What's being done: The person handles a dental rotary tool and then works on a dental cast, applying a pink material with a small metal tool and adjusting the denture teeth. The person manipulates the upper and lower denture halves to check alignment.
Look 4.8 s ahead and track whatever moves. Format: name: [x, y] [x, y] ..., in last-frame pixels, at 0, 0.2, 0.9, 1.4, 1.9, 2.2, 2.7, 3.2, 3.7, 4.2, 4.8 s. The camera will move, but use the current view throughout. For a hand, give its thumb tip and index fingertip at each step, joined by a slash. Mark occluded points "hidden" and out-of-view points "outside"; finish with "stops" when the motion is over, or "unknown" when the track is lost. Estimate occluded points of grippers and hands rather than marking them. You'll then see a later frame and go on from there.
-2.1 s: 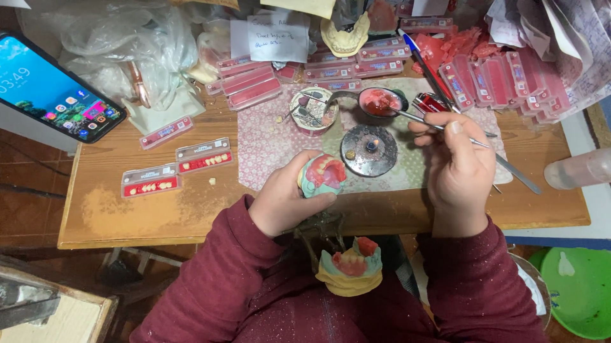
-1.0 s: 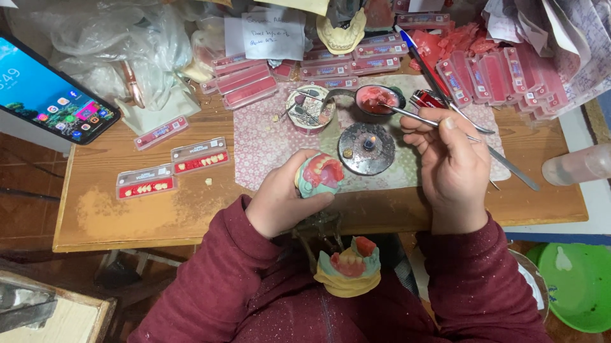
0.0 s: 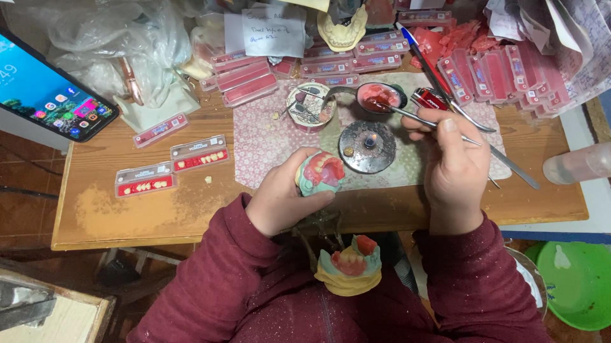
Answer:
slim metal wax spatula: [428, 123] [427, 122] [430, 124] [435, 128] [434, 126] [362, 182] [360, 202] [458, 123] [439, 125] [390, 164] [363, 202]
right hand: [450, 121]/[426, 113] [448, 121]/[424, 114] [451, 122]/[425, 115] [451, 126]/[431, 117] [460, 130]/[437, 121] [398, 189]/[377, 185] [380, 216]/[362, 204] [476, 118]/[452, 116] [456, 122]/[436, 115] [429, 167]/[404, 168] [379, 215]/[363, 204]

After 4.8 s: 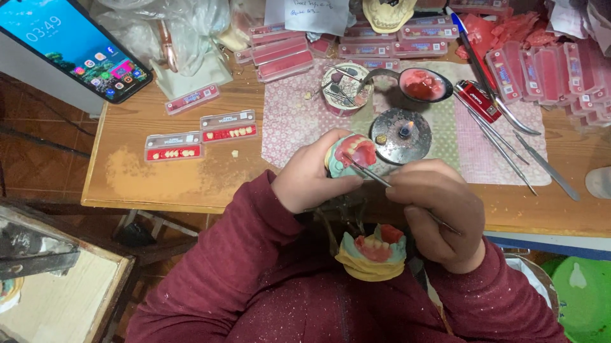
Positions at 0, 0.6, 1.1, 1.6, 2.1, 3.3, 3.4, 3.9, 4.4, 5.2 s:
slim metal wax spatula: [396, 191] [508, 120] [490, 120] [488, 117] [392, 183] [394, 196] [394, 198] [391, 195] [495, 115] [395, 184]
right hand: [411, 206]/[396, 193] [524, 121]/[498, 115] [509, 120]/[486, 110] [519, 121]/[492, 109] [411, 198]/[399, 182] [402, 211]/[394, 198] [403, 211]/[393, 200] [406, 208]/[395, 194] [523, 112]/[497, 107] [413, 195]/[398, 180]

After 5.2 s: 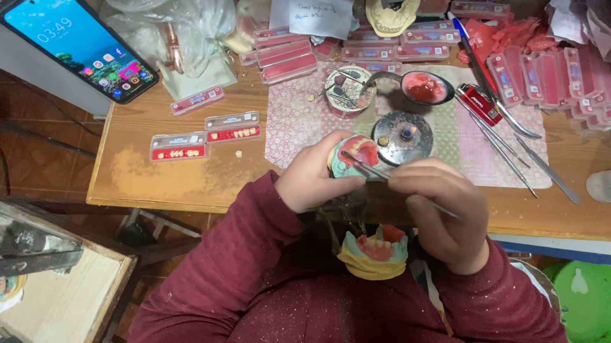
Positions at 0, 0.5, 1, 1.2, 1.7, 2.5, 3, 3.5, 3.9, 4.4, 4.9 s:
hinged articulator with upper and lower denture casts: [354, 161] [354, 161] [354, 161] [354, 160] [355, 160] [353, 162] [354, 161] [327, 158] [174, 190] [158, 210] [170, 197]
slim metal wax spatula: [397, 184] [398, 193] [396, 190] [404, 193] [423, 179] [516, 147] [515, 133] [474, 155] [460, 161] stops
left hand: [361, 184]/[361, 144] [362, 185]/[362, 143] [362, 184]/[362, 144] [363, 183]/[362, 143] [363, 182]/[362, 142] [360, 181]/[358, 141] [362, 181]/[361, 143] [341, 173]/[338, 135] [188, 192]/[180, 160] [175, 213]/[168, 185] [190, 204]/[182, 173]
right hand: [416, 194]/[401, 179] [406, 204]/[395, 190] [406, 204]/[394, 188] [412, 206]/[400, 190] [444, 185]/[419, 183] [518, 147]/[498, 144] [529, 139]/[510, 132] [485, 159]/[483, 152] [382, 205]/[373, 193] [297, 224]/[294, 173] [587, 243]/outside

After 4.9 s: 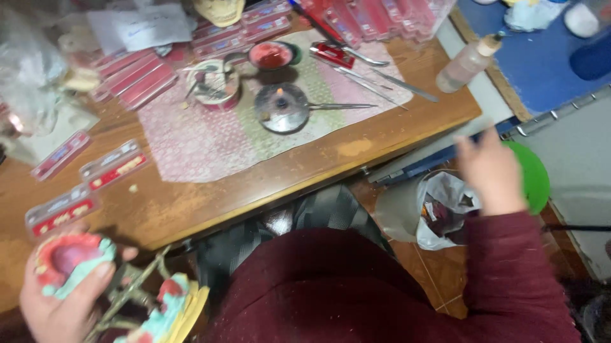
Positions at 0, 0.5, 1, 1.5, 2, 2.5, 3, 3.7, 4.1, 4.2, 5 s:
hinged articulator with upper and lower denture casts: [78, 272] [58, 260] [90, 239] [95, 238] [144, 207] [242, 168] [247, 169] [238, 174] stops
small ivory denture tooth: [133, 188] [133, 188] hidden hidden hidden [278, 157] [263, 152] [232, 173] [234, 172] [234, 174] [238, 171]
left hand: [107, 268]/[83, 240] [77, 259]/[44, 231] [108, 245]/[80, 207] [114, 243]/[88, 207] [159, 218]/[137, 180] [245, 186]/[244, 146] [250, 190]/[252, 154] [249, 195]/[249, 159] stops
right hand: [458, 139]/[488, 127] [265, 180]/[264, 174] [139, 203]/[129, 195] [148, 196]/[145, 189] [206, 182]/[204, 177] [289, 152]/[281, 148] [273, 151]/[261, 141] [239, 176]/[231, 165] [240, 176]/[233, 164] [240, 177]/[233, 164] [242, 176]/[240, 165]

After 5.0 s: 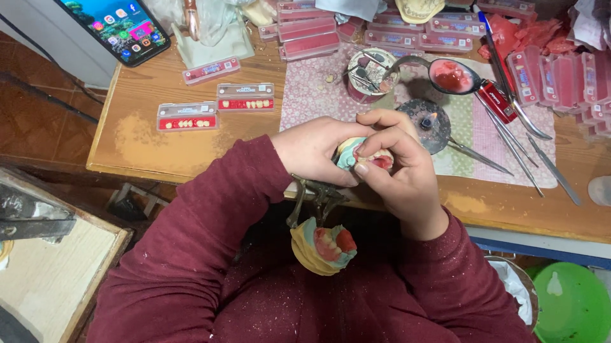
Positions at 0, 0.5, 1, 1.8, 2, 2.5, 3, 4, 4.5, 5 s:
hinged articulator with upper and lower denture casts: [353, 160] [353, 160] [352, 161] [357, 161] [355, 159] [356, 157] [359, 157] [355, 153] [352, 157] [367, 192]
left hand: [352, 185]/[371, 154] [353, 185]/[372, 156] [353, 186]/[368, 158] [350, 185]/[371, 153] [350, 184]/[373, 147] [351, 181]/[370, 152] [352, 180]/[374, 143] [353, 173]/[370, 130] [357, 154]/[362, 93] [357, 164]/[401, 146]
right hand: [358, 166]/[365, 156] [359, 167]/[364, 157] [359, 167]/[364, 157] [361, 173]/[366, 150] [365, 165]/[378, 143] [364, 155]/[378, 143] [382, 168]/[394, 142] [530, 107]/[549, 100] [330, 222]/[428, 152] [347, 236]/[388, 128]

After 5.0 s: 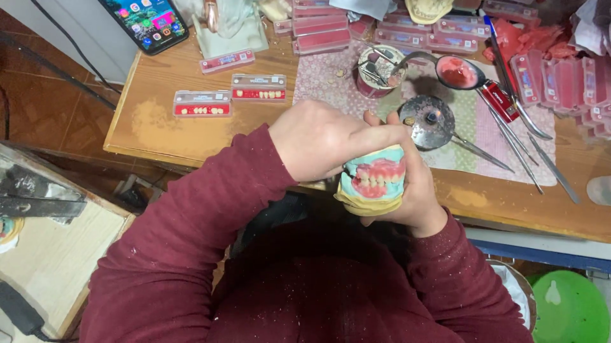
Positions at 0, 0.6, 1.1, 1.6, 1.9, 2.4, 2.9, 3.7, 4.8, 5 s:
hinged articulator with upper and lower denture casts: [372, 176] [378, 168] [377, 171] [376, 169] [373, 166] [369, 165] [369, 167] [370, 159] stops
left hand: [364, 149]/[407, 129] [343, 151]/[383, 118] [347, 162]/[374, 126] [345, 159]/[375, 126] [341, 157]/[370, 125] [339, 154]/[364, 126] [340, 163]/[363, 134] [337, 174]/[347, 165] [340, 168]/[344, 162] [341, 166]/[342, 159]
right hand: [351, 220]/[394, 117] [350, 206]/[394, 122] [352, 213]/[386, 121] [358, 213]/[393, 120] [349, 214]/[407, 114] [381, 200]/[401, 120] [371, 161]/[391, 123] [381, 152]/[402, 110] stops

